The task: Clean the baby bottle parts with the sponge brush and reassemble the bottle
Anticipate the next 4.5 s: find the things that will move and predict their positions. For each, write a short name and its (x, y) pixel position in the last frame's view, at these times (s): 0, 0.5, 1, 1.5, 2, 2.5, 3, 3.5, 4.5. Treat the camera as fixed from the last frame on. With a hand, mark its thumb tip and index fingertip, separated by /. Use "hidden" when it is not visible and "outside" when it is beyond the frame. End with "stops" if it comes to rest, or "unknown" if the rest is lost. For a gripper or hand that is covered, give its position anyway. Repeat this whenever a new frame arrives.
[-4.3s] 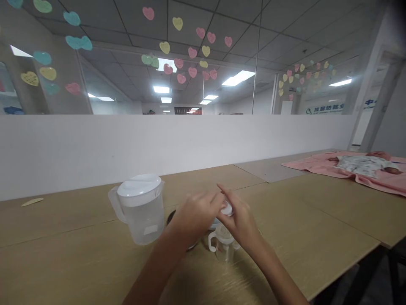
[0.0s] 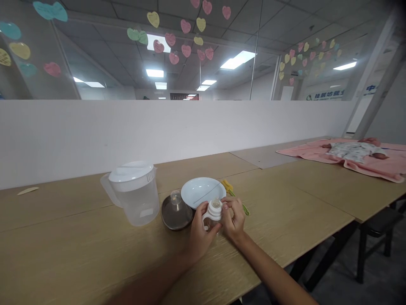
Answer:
left hand: (219, 224)/(209, 204) (216, 222)/(208, 202) (214, 220)/(214, 205) (215, 221)/(213, 207) (216, 221)/(212, 208) (218, 222)/(213, 205) (220, 225)/(214, 205) (219, 225)/(210, 204) (202, 226)/(206, 194)
right hand: (226, 206)/(223, 209) (220, 218)/(216, 219) (214, 225)/(209, 224) (213, 229)/(206, 228) (215, 226)/(208, 224) (218, 215)/(221, 202) (217, 214)/(217, 198) (212, 213)/(214, 197) (211, 212)/(213, 202)

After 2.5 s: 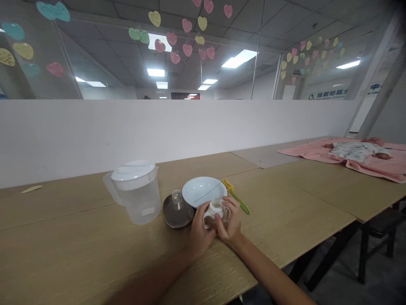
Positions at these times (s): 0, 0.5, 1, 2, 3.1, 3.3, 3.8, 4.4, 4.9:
clear dome bottle cap: (178, 199) (178, 199) (178, 199) (178, 199) (216, 201) stops
left hand: (218, 221)/(214, 204) (221, 224)/(214, 204) (220, 224)/(211, 203) (203, 225)/(207, 194) (215, 206)/(220, 192) (216, 208)/(223, 195) (217, 211)/(219, 195) stops
right hand: (219, 214)/(222, 202) (217, 213)/(218, 197) (213, 212)/(215, 197) (211, 211)/(214, 201) (211, 211)/(219, 193) (211, 211)/(223, 190) (212, 211)/(217, 193) stops

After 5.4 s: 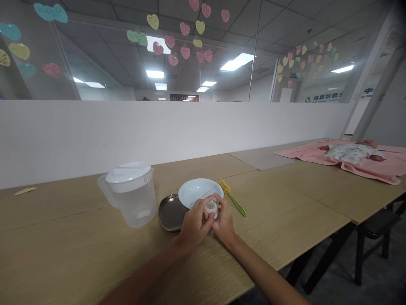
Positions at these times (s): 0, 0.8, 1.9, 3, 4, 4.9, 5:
white bottle collar with nipple and straw: (211, 208) (211, 208) (212, 210) (218, 212) (219, 211) (216, 210) (215, 209)
clear dome bottle cap: (211, 204) (211, 204) (213, 204) (233, 172) (206, 198) (199, 199) (199, 199)
left hand: (212, 213)/(215, 198) (211, 212)/(213, 197) (215, 225)/(207, 201) (219, 233)/(216, 208) (220, 232)/(216, 207) (220, 231)/(209, 201) (220, 231)/(209, 201)
right hand: (205, 212)/(214, 196) (205, 211)/(213, 196) (208, 211)/(213, 196) (228, 180)/(240, 170) (216, 198)/(210, 200) (223, 216)/(210, 201) (222, 215)/(208, 199)

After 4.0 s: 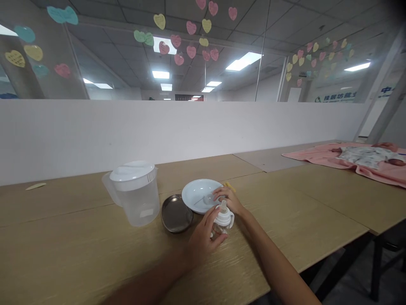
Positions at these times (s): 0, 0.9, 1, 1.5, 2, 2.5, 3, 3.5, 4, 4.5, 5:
white bottle collar with nipple and straw: (223, 213) (220, 212) (219, 211) (220, 212) (222, 212) (223, 213) (223, 211) (228, 199) (251, 181) (231, 177) (215, 191)
left hand: (224, 236)/(220, 209) (224, 235)/(213, 203) (224, 234)/(213, 202) (224, 234)/(213, 202) (227, 236)/(214, 203) (227, 237)/(216, 203) (227, 236)/(215, 203) (226, 235)/(214, 203) (225, 238)/(214, 205) stops
right hand: (219, 200)/(213, 201) (227, 219)/(214, 203) (226, 218)/(211, 201) (227, 225)/(210, 202) (232, 215)/(214, 189) (237, 218)/(217, 191) (233, 219)/(216, 198) (234, 207)/(224, 191) (254, 187)/(247, 177) (234, 181)/(232, 179) (218, 193)/(218, 188)

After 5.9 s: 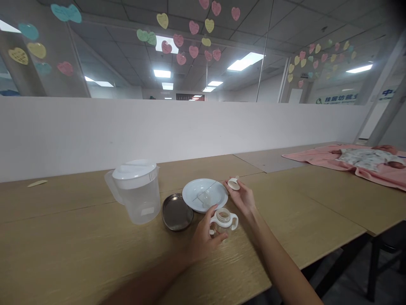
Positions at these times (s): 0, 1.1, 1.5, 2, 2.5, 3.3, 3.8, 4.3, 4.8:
white bottle collar with nipple and straw: (234, 183) (228, 186) (220, 190) (219, 192) (219, 194) (214, 193) stops
translucent pitcher with white lid: (138, 191) (138, 191) (138, 191) (138, 191) (138, 191) (148, 183) (154, 178) (160, 174) (162, 176)
left hand: (225, 236)/(218, 207) (225, 236)/(219, 208) (225, 237)/(219, 208) (225, 237)/(219, 209) (227, 242)/(215, 196) unknown
right hand: (236, 180)/(235, 179) (222, 190)/(227, 181) (220, 195)/(216, 184) (220, 197)/(214, 184) (218, 197)/(218, 185) (219, 196)/(218, 187) (225, 191)/(226, 184) (234, 199)/(236, 197) (234, 199)/(236, 197)

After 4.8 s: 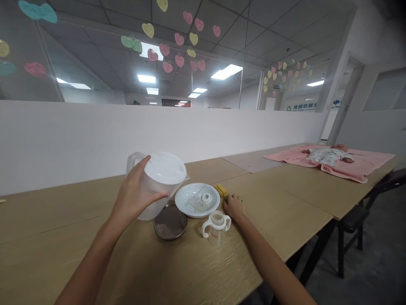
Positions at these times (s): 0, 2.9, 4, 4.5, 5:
translucent pitcher with white lid: (157, 184) (132, 199) (130, 200) (132, 202) (132, 203)
left hand: (168, 192)/(152, 158) (141, 190)/(119, 170) (136, 188)/(113, 172) (135, 192)/(116, 179) (133, 192)/(110, 164)

